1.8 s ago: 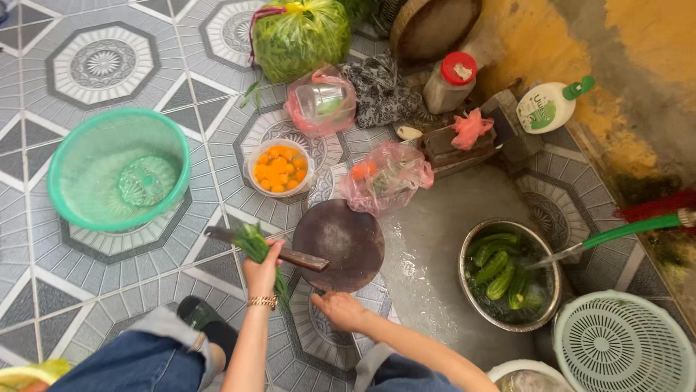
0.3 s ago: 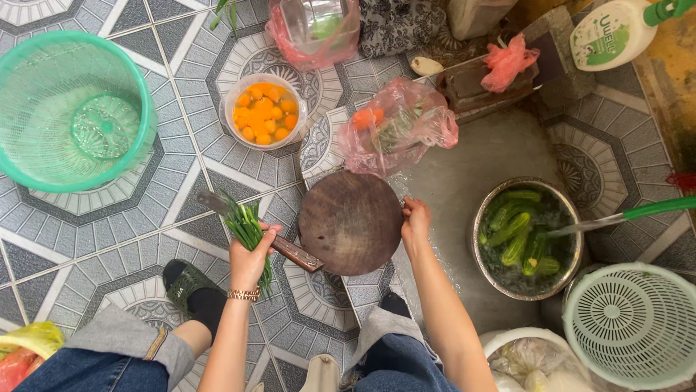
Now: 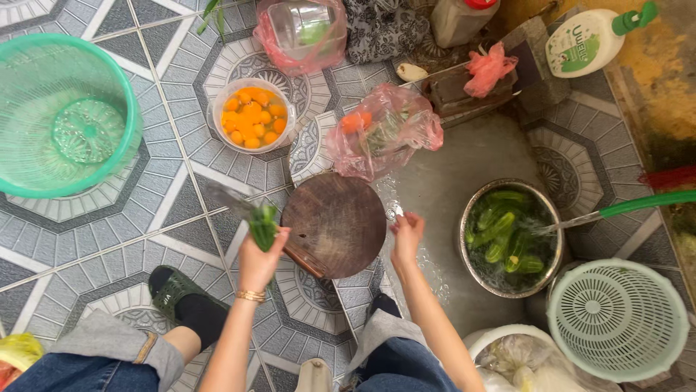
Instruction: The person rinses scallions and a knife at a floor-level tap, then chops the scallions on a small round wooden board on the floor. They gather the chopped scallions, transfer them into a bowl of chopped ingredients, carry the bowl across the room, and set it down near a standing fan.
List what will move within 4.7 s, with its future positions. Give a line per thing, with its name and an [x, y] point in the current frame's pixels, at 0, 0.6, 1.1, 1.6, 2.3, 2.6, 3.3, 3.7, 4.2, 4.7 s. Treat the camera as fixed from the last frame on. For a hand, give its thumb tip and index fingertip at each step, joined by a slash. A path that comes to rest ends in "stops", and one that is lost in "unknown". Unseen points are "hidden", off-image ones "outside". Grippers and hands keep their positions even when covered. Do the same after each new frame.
wooden-handled kitchen knife: [259, 221] [369, 226] [347, 262] [333, 249] [415, 256] [400, 261] [356, 209] [375, 214] [373, 231] [353, 232]
bunch of scallions: [262, 229] [302, 226] [296, 241] [296, 241] [311, 234] [313, 235] [309, 229] stops
left hand: [284, 233]/[281, 229] [323, 237]/[302, 206] [312, 243]/[308, 217] [316, 243]/[307, 225] [346, 258]/[324, 207] [340, 268]/[325, 204] [334, 254]/[311, 200] [335, 252]/[314, 201] [326, 238]/[318, 199] [326, 239]/[315, 200]
right hand: [395, 208]/[398, 205] [375, 269]/[380, 256] [354, 294]/[361, 283] [344, 282]/[351, 277] [408, 286]/[417, 284] [392, 289]/[400, 285] [343, 244]/[345, 236] [360, 242]/[366, 240] [373, 259]/[381, 247] [363, 262]/[368, 250]

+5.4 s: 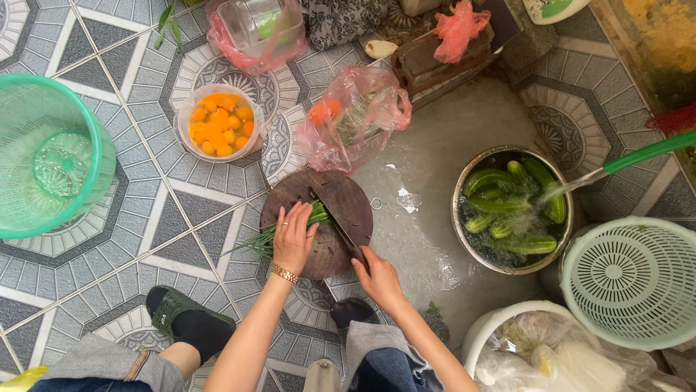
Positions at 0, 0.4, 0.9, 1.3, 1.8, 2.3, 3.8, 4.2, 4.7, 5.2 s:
bunch of scallions: [290, 228] [292, 230] [290, 228] [290, 231] [282, 241] [285, 242] [284, 231] stops
left hand: [316, 224]/[310, 205] [316, 236]/[313, 212] [318, 235]/[316, 202] [317, 232]/[310, 203] [309, 240]/[301, 210] [321, 254]/[299, 216] [308, 231]/[298, 201] [305, 238]/[297, 211] [315, 239]/[298, 210] [309, 233]/[299, 209]
right hand: [355, 262]/[359, 249] [352, 265]/[361, 256] [365, 257]/[367, 245] [358, 252]/[364, 229] [582, 194]/[630, 165] outside [349, 272]/[353, 251] [347, 277]/[351, 256] stops

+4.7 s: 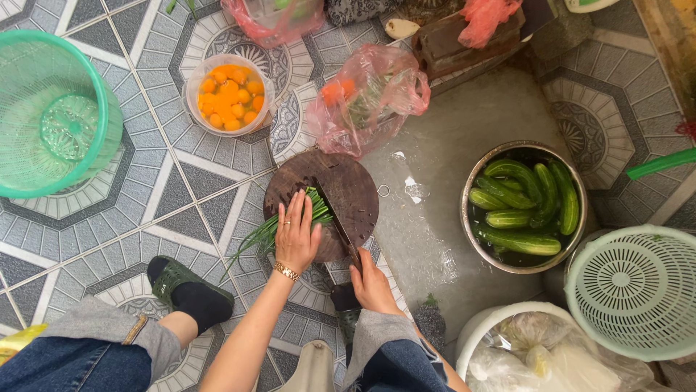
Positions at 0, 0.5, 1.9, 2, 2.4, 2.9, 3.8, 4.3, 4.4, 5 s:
wooden-handled kitchen knife: [340, 229] [340, 230] [333, 232] [334, 232] [337, 240] [335, 232] [337, 244] [331, 232] stops
bunch of scallions: [289, 219] [290, 220] [284, 233] [284, 231] [282, 232] [282, 232] [279, 234] [278, 235] [278, 234] [279, 229]
left hand: [323, 226]/[308, 196] [317, 220]/[309, 195] [309, 220]/[307, 212] [309, 219]/[307, 211] [309, 217]/[307, 208] [309, 217]/[308, 209] [309, 219]/[305, 212] [313, 219]/[307, 210] [319, 229]/[306, 212] [310, 223]/[294, 198]
right hand: [352, 268]/[359, 248] [352, 269]/[358, 250] [353, 272]/[360, 268] [352, 271]/[358, 266] [354, 274]/[363, 268] [353, 266]/[360, 257] [357, 279]/[366, 274] [349, 265]/[357, 259] [348, 264]/[355, 255] [349, 261]/[358, 252]

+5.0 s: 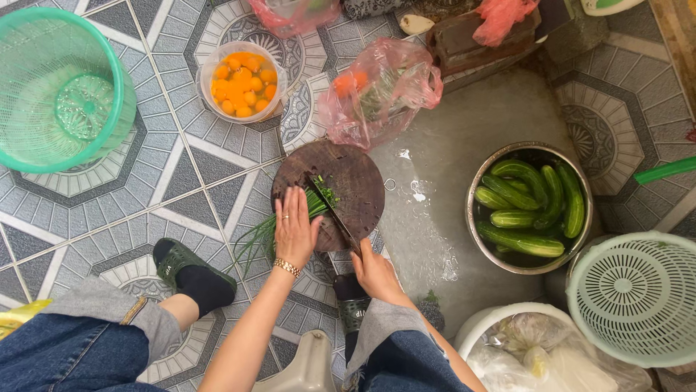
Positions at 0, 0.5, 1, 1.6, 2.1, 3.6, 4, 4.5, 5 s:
right hand: [353, 255]/[362, 246] [360, 267]/[369, 261] [357, 265]/[366, 259] [357, 268]/[367, 262] [350, 257]/[359, 251] [349, 252]/[359, 247] [355, 265]/[364, 260] [357, 255]/[367, 251] [353, 253]/[362, 245]

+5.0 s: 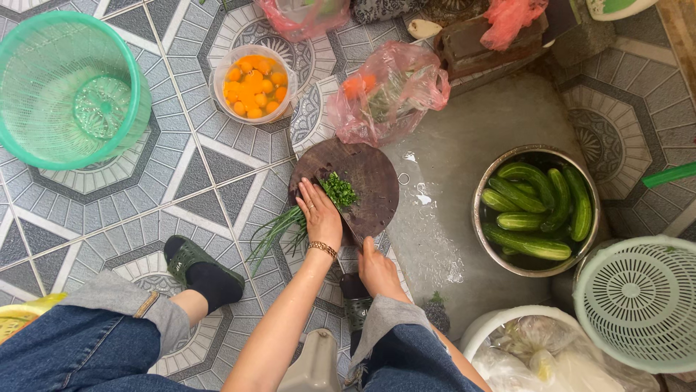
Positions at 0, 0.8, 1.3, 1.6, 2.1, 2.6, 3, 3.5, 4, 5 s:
wooden-handled kitchen knife: [345, 220] [352, 228] [352, 229] [346, 221] [348, 227] [349, 228] [343, 221] [353, 218] [354, 224] [341, 205]
right hand: [359, 253]/[368, 245] [366, 260]/[375, 255] [367, 261]/[376, 254] [362, 254]/[370, 248] [366, 264]/[375, 259] [367, 266]/[377, 260] [357, 254]/[367, 247] [367, 256]/[377, 251] [371, 263]/[381, 256] [355, 243]/[365, 239]

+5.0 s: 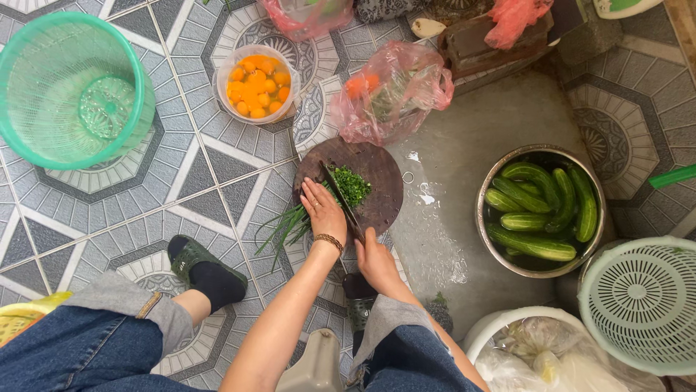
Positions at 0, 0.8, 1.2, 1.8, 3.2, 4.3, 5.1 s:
wooden-handled kitchen knife: [344, 205] [350, 215] [346, 218] [355, 222] [356, 229] [351, 212] [347, 219]
left hand: [328, 205]/[315, 183] [326, 208]/[315, 184] [326, 207]/[315, 185] [329, 204]/[319, 181] [329, 207]/[315, 183] [326, 207]/[316, 183] [326, 208]/[325, 200]
right hand: [358, 243]/[368, 239] [366, 258]/[376, 251] [360, 252]/[369, 244] [370, 259]/[381, 254] [369, 261]/[379, 257] [361, 249]/[372, 244] [365, 254]/[373, 246]

